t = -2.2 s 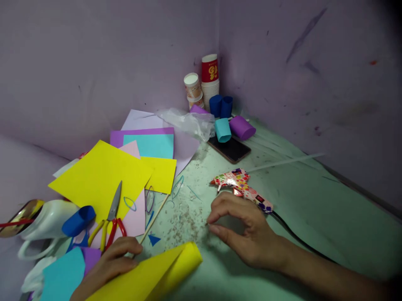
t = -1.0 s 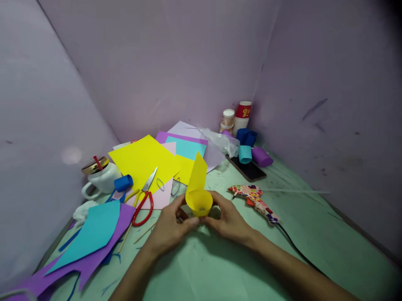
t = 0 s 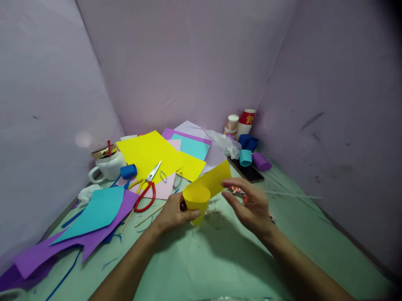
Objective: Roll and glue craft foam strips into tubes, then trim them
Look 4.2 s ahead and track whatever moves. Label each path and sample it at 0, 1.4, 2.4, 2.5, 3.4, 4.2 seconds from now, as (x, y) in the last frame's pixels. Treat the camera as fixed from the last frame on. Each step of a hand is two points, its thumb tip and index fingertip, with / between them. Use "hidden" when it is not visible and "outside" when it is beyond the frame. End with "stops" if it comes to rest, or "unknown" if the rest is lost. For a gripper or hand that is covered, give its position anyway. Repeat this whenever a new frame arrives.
rolled yellow foam strip: (201, 192) (182, 182) (166, 170) (166, 172) (206, 173) (204, 182)
left hand: (204, 213)/(203, 200) (171, 178)/(178, 177) (154, 175)/(165, 170) (158, 178)/(168, 174) (178, 187)/(188, 189) (188, 188)/(183, 183)
right hand: (224, 193)/(221, 183) (218, 184)/(218, 181) unknown

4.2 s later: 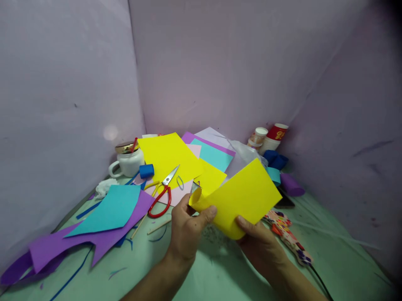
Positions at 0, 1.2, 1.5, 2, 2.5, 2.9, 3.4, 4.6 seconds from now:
rolled yellow foam strip: (237, 201) (242, 199) (244, 198) (253, 201) (251, 202) (225, 242) (230, 232) (226, 242)
left hand: (219, 206)/(210, 196) (206, 195)/(216, 197) (207, 196)/(216, 199) (222, 212)/(214, 197) (219, 212)/(213, 200) (204, 193)/(205, 187) (206, 197)/(201, 183) (193, 195)/(197, 186)
right hand: (236, 215)/(225, 196) (238, 213)/(228, 199) (237, 213)/(230, 203) (236, 219)/(232, 210) (239, 218)/(236, 209) (234, 232)/(227, 229) (242, 220)/(237, 193) (236, 239)/(229, 199)

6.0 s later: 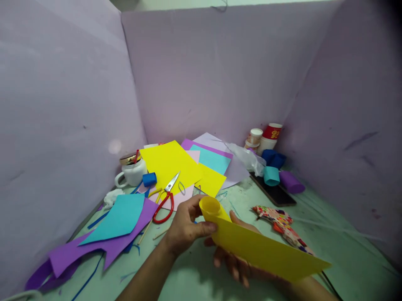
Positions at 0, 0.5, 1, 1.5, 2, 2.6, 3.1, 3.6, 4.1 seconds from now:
rolled yellow foam strip: (248, 241) (229, 198) (230, 198) (236, 200) (242, 198) stops
turquoise foam sheet with curved edge: (121, 217) (121, 217) (121, 217) (121, 217) (121, 217) (98, 214) (112, 211) (129, 198) (129, 198)
long purple foam offcut: (106, 246) (106, 246) (106, 246) (106, 246) (106, 246) (70, 260) (109, 249) (112, 238) (108, 230)
left hand: (219, 227)/(216, 203) (200, 195)/(196, 186) (212, 207)/(204, 196) (216, 208)/(209, 196) (166, 209)/(167, 202) (140, 202)/(144, 192) (132, 201)/(132, 187) (169, 240)/(167, 247) (157, 204)/(158, 199)
right hand: (227, 211)/(208, 242) (231, 237)/(219, 214) (227, 217)/(219, 208) (229, 217)/(222, 202) (237, 209)/(234, 198) (236, 208)/(238, 203) (235, 209)/(237, 203) (235, 209)/(233, 198) (234, 210)/(232, 197)

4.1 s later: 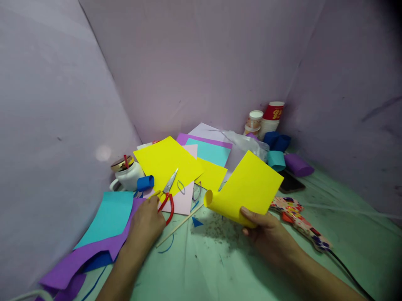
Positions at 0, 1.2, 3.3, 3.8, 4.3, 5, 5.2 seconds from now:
rolled yellow foam strip: (246, 191) (234, 202) (237, 203) (237, 205) (240, 207) (272, 192) (271, 192)
red and yellow handled scissors: (165, 192) (185, 204) (185, 209) (186, 211) (185, 207) (201, 215) (201, 215)
left hand: (156, 209)/(158, 202) (212, 212)/(192, 200) (206, 220)/(193, 205) (209, 223)/(196, 206) (202, 215)/(196, 204) (197, 235)/(203, 201) (200, 234)/(205, 202)
right hand: (238, 209)/(235, 192) (233, 220)/(222, 197) (233, 219)/(226, 207) (239, 234)/(222, 196) (242, 220)/(229, 195) (266, 207)/(256, 181) (264, 209)/(254, 183)

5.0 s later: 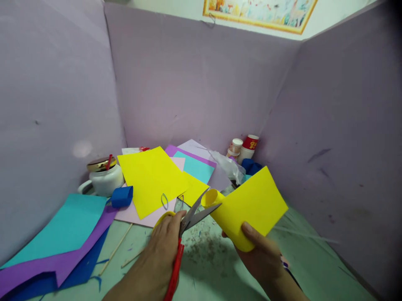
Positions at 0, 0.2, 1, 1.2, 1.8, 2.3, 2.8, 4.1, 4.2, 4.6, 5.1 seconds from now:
rolled yellow foam strip: (248, 209) (247, 209) (248, 209) (248, 209) (247, 209) (246, 210) (248, 209) (241, 213) (242, 213) (238, 211) (227, 216)
red and yellow handled scissors: (183, 227) (183, 228) (184, 229) (184, 230) (184, 229) (185, 229) (187, 230) (185, 230) (185, 230) (181, 226) (169, 218)
small yellow foam scrap: hidden hidden hidden hidden hidden hidden (208, 206) (201, 213) (200, 213) outside hidden
left hand: (176, 250)/(187, 213) (179, 249)/(188, 214) (169, 249)/(186, 233) (168, 251)/(185, 233) (174, 245)/(187, 223) (170, 248)/(185, 229) (173, 250)/(188, 230) (168, 252)/(186, 235) (168, 251)/(185, 235) (178, 234)/(184, 228) (187, 229)/(178, 218)
right hand: (243, 223)/(236, 199) (242, 224)/(233, 200) (243, 222)/(236, 198) (244, 222)/(236, 198) (243, 223)/(234, 199) (242, 224)/(236, 198) (240, 225)/(231, 200) (233, 228)/(225, 203) (234, 228)/(225, 203) (232, 224)/(226, 201) (227, 231)/(215, 208)

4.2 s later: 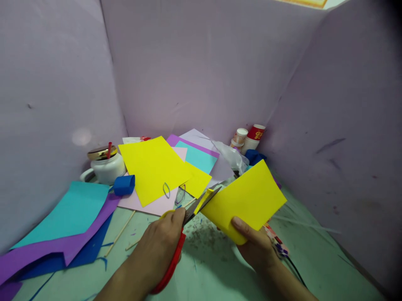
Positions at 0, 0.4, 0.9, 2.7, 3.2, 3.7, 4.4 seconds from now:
rolled yellow foam strip: (244, 202) (241, 200) (229, 205) (240, 173) (228, 181) (229, 180) (233, 177)
red and yellow handled scissors: (186, 217) (182, 213) (171, 206) (191, 222) (192, 225) (193, 224) (189, 223)
small yellow foam scrap: (202, 201) (180, 292) hidden hidden hidden hidden hidden
left hand: (170, 237)/(186, 222) (179, 221)/(185, 216) (188, 217)/(179, 206) (189, 229)/(197, 220) (187, 234)/(195, 220) (182, 233)/(193, 225) (182, 233)/(193, 221)
right hand: (236, 217)/(227, 192) (234, 213)/(228, 190) (229, 219)/(217, 197) (268, 191)/(254, 181) (253, 196)/(230, 185) (254, 197)/(231, 188) (257, 193)/(239, 185)

